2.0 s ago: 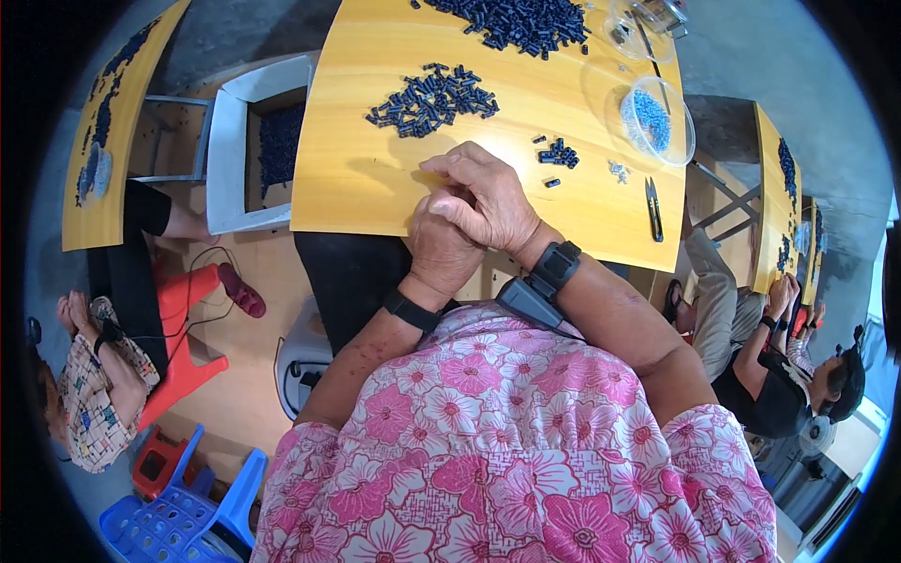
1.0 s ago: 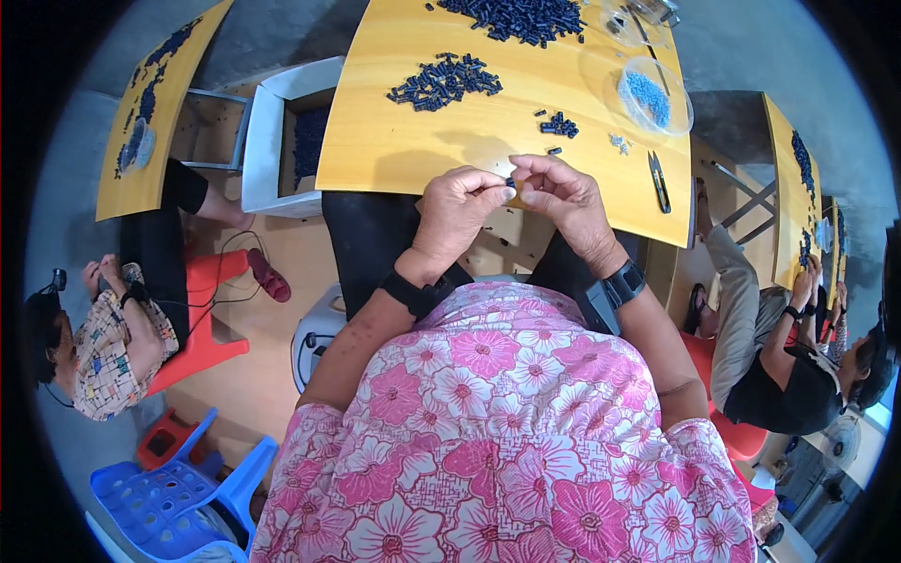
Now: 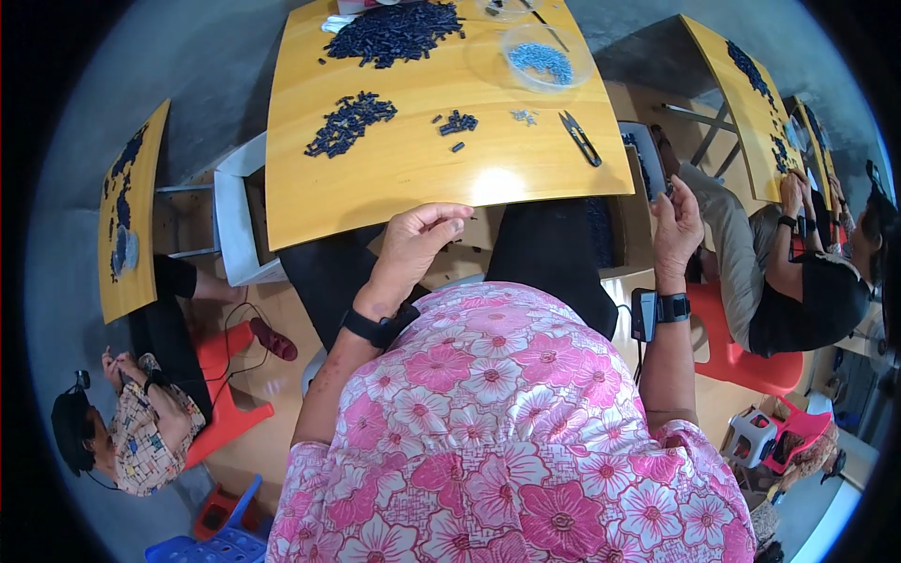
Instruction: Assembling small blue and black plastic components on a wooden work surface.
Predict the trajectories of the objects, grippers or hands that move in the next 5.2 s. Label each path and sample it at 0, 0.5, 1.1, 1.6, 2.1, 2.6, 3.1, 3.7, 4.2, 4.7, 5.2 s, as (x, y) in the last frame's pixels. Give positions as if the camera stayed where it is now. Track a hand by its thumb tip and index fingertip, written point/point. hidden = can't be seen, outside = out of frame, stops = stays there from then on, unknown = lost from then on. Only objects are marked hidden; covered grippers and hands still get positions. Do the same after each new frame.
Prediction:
small dark blue plastic sleeve: (458, 146) (458, 146) (460, 150) (459, 168) (458, 188) (442, 206) (438, 201) (444, 209) (451, 209) stops
left hand: (459, 224)/(468, 213) (441, 219)/(449, 210) (438, 220)/(447, 211) (442, 218)/(453, 208) (442, 215)/(449, 201) (444, 215)/(444, 212) (444, 215)/(445, 209) (448, 222)/(451, 217) stops
right hand: (659, 198)/(671, 179) (601, 164)/(598, 148) (473, 153)/(469, 147) (476, 161)/(475, 154) (472, 188)/(470, 176) (458, 209)/(447, 192) (459, 199)/(445, 188) (457, 211)/(449, 206) (497, 174)/(495, 168) (549, 128)/(551, 128) (547, 125)/(550, 126)

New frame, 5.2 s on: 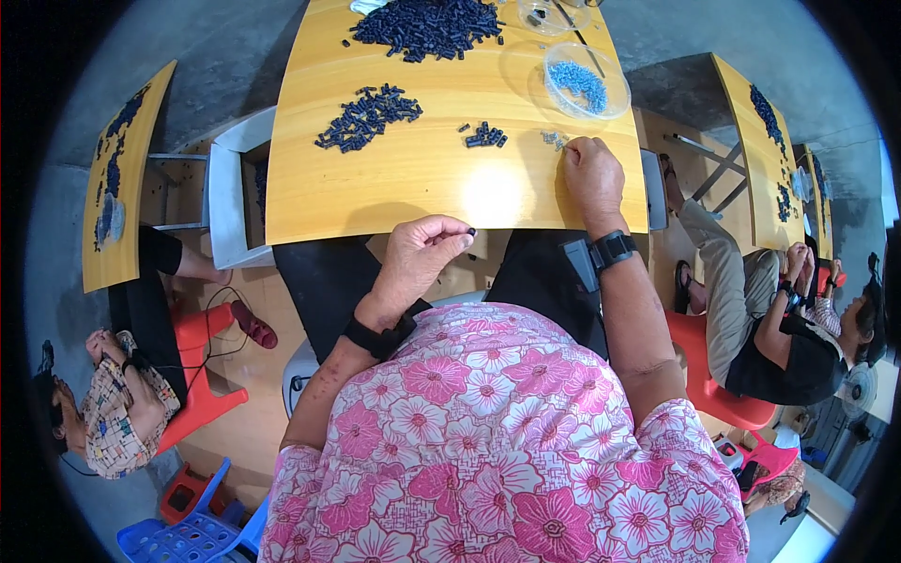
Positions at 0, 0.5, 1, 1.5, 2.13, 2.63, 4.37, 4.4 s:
small dark blue plastic sleeve: (472, 231) (472, 226) (474, 228) (473, 228) (462, 219) (441, 213) stops
left hand: (464, 242)/(469, 236) (465, 236)/(470, 230) (468, 238)/(474, 231) (468, 238)/(475, 232) (458, 229)/(465, 225) (440, 223)/(446, 217) (428, 226)/(434, 218) (428, 226)/(434, 218)
right hand: (571, 149)/(573, 150) (566, 162)/(567, 157) (494, 219)/(484, 210) (488, 235)/(478, 222) (490, 229)/(468, 218) (464, 203)/(439, 191) (404, 158)/(403, 160) (404, 158)/(403, 160)

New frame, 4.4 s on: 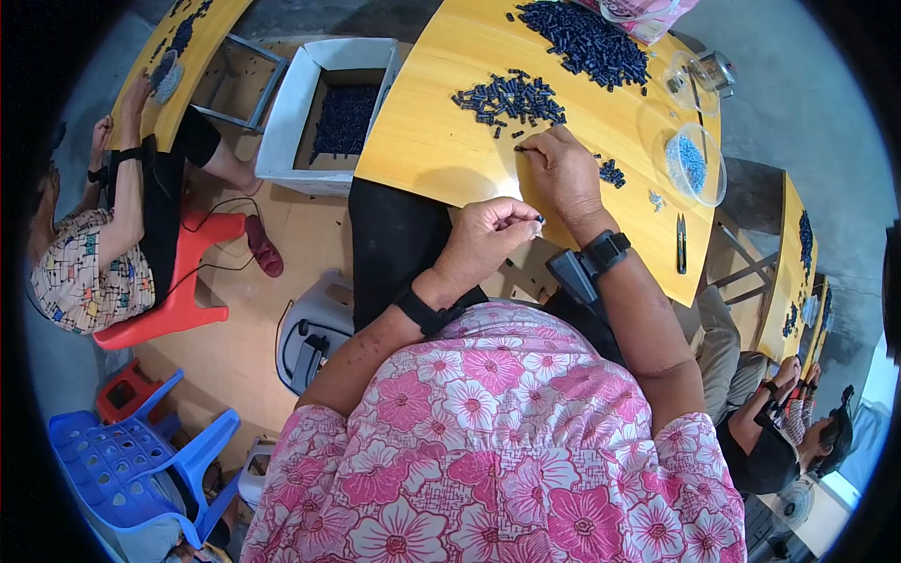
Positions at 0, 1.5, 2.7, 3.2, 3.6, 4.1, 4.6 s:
small dark blue plastic sleeve: (541, 220) (546, 234) (542, 187) (549, 195) (560, 215) stops
small dark blue plastic insert: (518, 148) (543, 172) (547, 189) (556, 196) (567, 209) stops
left hand: (532, 227)/(537, 221) (543, 243)/(545, 236) (538, 194)/(542, 189) (544, 204)/(547, 196) (553, 225)/(556, 217) stops
right hand: (533, 154)/(528, 154) (548, 185)/(552, 175) (554, 197)/(545, 189) (565, 200)/(554, 194) (576, 208)/(566, 202) (573, 214)/(565, 204) (575, 219)/(569, 209)

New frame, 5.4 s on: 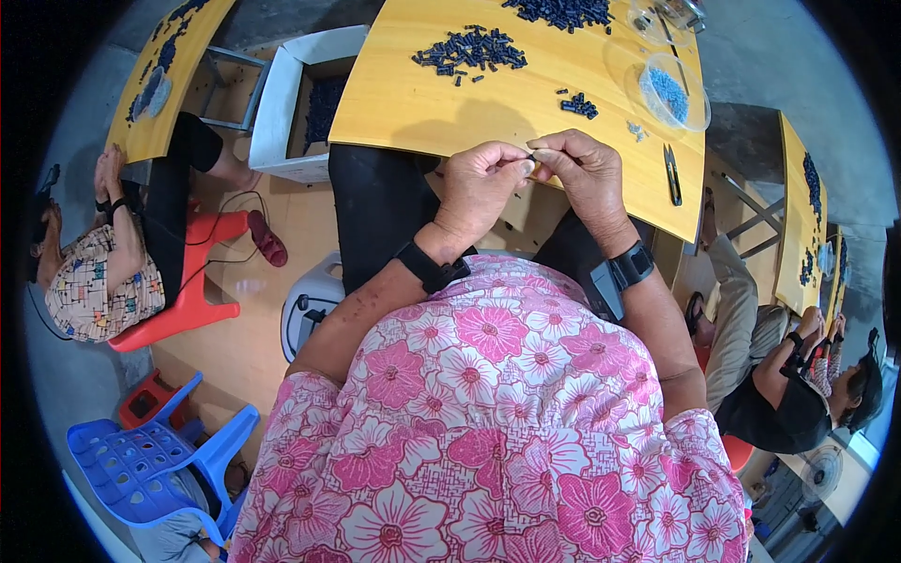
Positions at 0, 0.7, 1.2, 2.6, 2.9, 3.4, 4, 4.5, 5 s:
left hand: (528, 167)/(530, 166) (523, 160)/(528, 159) (524, 165)/(527, 163) (525, 171)/(523, 165) (519, 165)/(518, 156) (519, 167)/(516, 147) (529, 156)/(522, 151) (526, 160)/(521, 155) (521, 163)/(517, 157)
right hand: (541, 157)/(533, 149) (542, 160)/(531, 145) (540, 168)/(531, 154) (508, 109)/(500, 98) (491, 111)/(485, 101) (474, 145)/(472, 123) (547, 133)/(537, 126) (537, 151)/(532, 143) (528, 150)/(526, 143)

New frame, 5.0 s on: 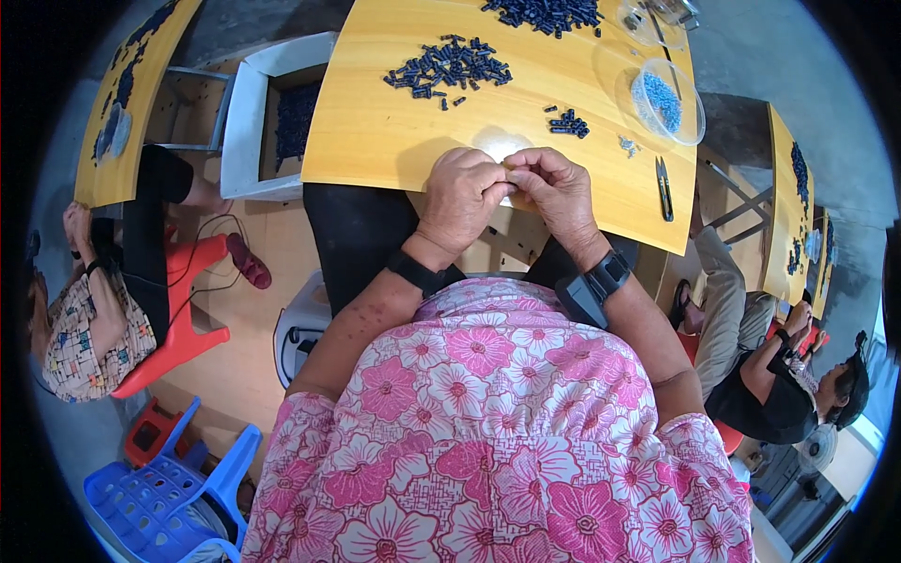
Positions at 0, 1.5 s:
left hand: (508, 187)/(503, 182) (506, 186)/(498, 159)
right hand: (514, 172)/(511, 164) (440, 170)/(447, 148)

